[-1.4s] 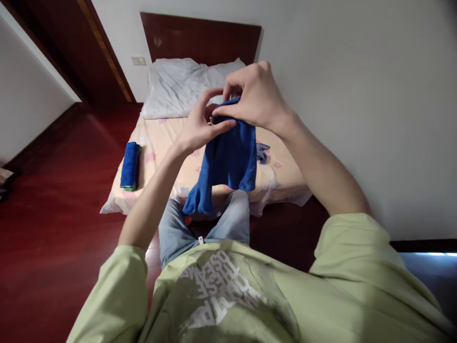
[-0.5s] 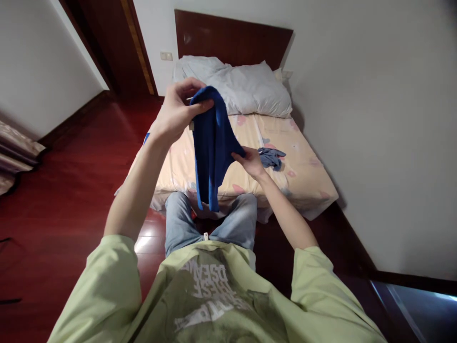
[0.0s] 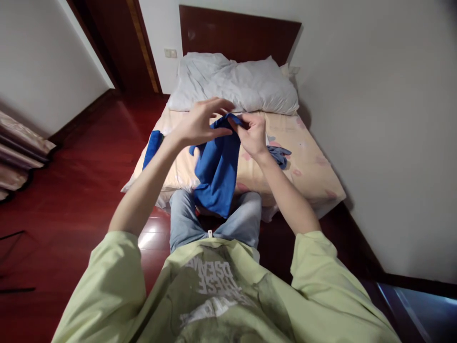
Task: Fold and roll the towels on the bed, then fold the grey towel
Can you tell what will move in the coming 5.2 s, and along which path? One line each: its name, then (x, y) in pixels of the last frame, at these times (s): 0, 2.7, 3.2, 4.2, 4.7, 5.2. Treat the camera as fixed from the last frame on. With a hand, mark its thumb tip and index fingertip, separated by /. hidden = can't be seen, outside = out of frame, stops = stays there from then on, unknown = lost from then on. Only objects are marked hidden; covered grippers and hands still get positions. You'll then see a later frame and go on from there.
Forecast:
long blue microfiber towel: (218, 164) (219, 171) (218, 166) (218, 169) (220, 187) (221, 163)
right hand: (227, 117)/(231, 125) (308, 165)/(309, 165) (311, 160)/(315, 161) (319, 166)/(323, 169) (303, 179)/(307, 179) (292, 167)/(295, 168)

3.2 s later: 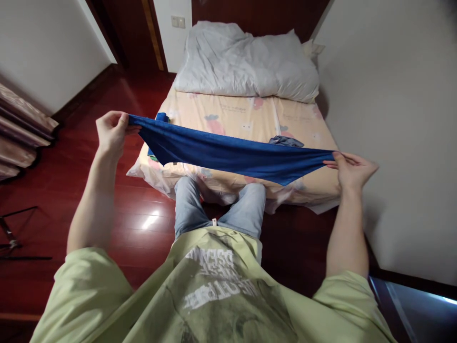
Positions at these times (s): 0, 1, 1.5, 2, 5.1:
long blue microfiber towel: (230, 154) (231, 157) (230, 174) (232, 148) (223, 152)
left hand: (131, 110)/(126, 117) (126, 126)/(121, 132) (140, 151)/(136, 153) (159, 128)/(153, 135) (191, 137)/(185, 132)
right hand: (330, 153)/(334, 154) (338, 161)/(343, 163) (319, 173)/(322, 173) (306, 160)/(309, 161) (257, 146)/(261, 143)

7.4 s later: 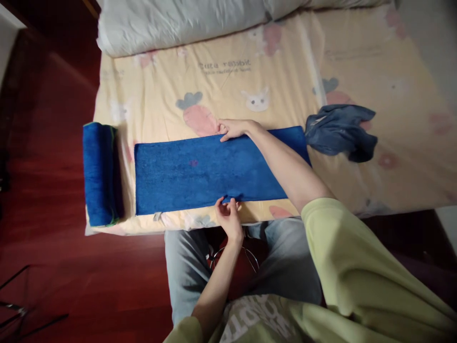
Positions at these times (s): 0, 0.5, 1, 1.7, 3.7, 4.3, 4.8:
long blue microfiber towel: (224, 169) (232, 185) hidden hidden hidden (224, 182) (225, 183)
left hand: (232, 198)/(224, 197) (184, 225)/(181, 211) unknown
right hand: (217, 146)/(217, 135) (249, 104)/(251, 91) unknown

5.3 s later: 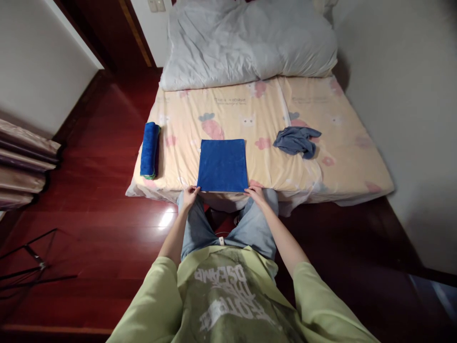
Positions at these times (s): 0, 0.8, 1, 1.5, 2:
left hand: (199, 187)/(197, 190) (201, 189)/(199, 188) (201, 189)/(199, 188) (201, 188)/(198, 189) (213, 176)/(212, 171)
right hand: (242, 188)/(246, 192) (241, 187)/(247, 188) (240, 188)/(247, 188) (239, 188)/(247, 189) (237, 176)/(238, 177)

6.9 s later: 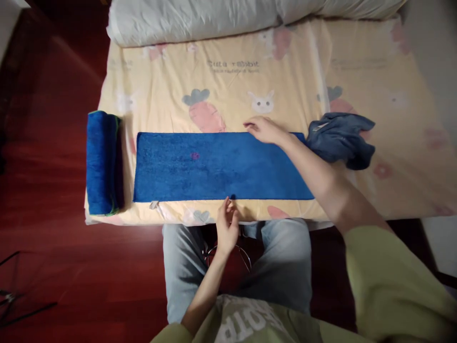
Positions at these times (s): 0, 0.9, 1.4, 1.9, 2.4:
left hand: (238, 210)/(230, 199) (232, 193)/(228, 195) (232, 195)/(227, 193) (145, 186)/(132, 167) unknown
right hand: (241, 129)/(238, 125) (216, 139)/(216, 130) (219, 138)/(223, 134) (304, 61)/(317, 36) unknown

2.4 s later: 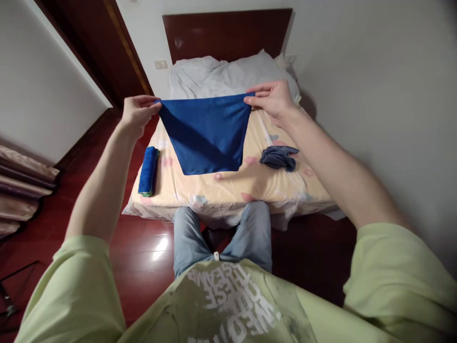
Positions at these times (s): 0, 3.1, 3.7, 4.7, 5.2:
long blue microfiber towel: (208, 134) (216, 177) (219, 183) (217, 180) (217, 171)
right hand: (240, 100)/(245, 94) (235, 189)/(241, 189) (232, 159)/(231, 159) (231, 158)/(234, 157) (232, 147)/(235, 147)

